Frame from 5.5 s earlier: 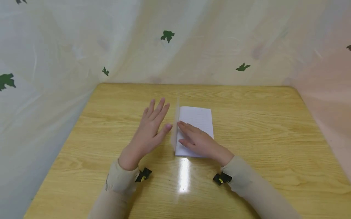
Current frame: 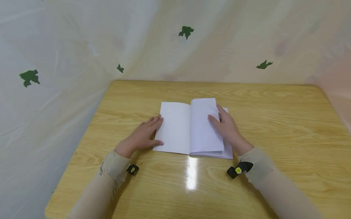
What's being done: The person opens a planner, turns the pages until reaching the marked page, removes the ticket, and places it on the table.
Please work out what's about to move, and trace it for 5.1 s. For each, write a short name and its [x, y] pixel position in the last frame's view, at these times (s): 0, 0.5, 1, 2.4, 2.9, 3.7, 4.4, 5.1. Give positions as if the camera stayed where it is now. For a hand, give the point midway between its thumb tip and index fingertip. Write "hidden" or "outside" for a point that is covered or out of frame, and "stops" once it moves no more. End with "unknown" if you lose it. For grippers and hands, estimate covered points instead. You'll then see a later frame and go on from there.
left hand: [163, 131] [161, 122] [161, 118] [166, 135] unknown
right hand: [214, 109] [190, 118] [175, 135] [215, 117] [219, 118] [215, 114] [202, 116] [185, 129]

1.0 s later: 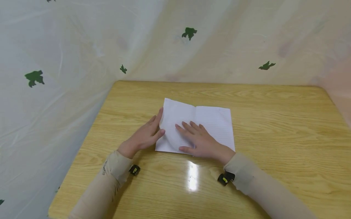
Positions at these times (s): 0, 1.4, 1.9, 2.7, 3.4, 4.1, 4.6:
left hand: [164, 119] [169, 135] unknown
right hand: [178, 136] [217, 118] [222, 118] [218, 115] [205, 117] [188, 130] [187, 132]

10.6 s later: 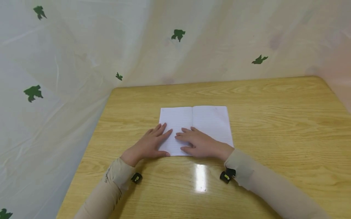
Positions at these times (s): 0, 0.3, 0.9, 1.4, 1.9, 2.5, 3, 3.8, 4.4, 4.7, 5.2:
right hand: [180, 142] [196, 124] [216, 118] [215, 119] [211, 120] [199, 120] [185, 133] [179, 145] [179, 151] [179, 153] [192, 134]

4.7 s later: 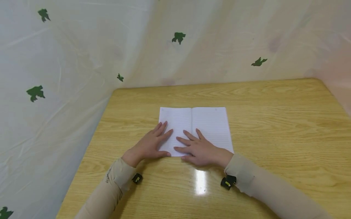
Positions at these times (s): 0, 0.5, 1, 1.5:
right hand: [178, 153] [192, 135] [217, 119] unknown

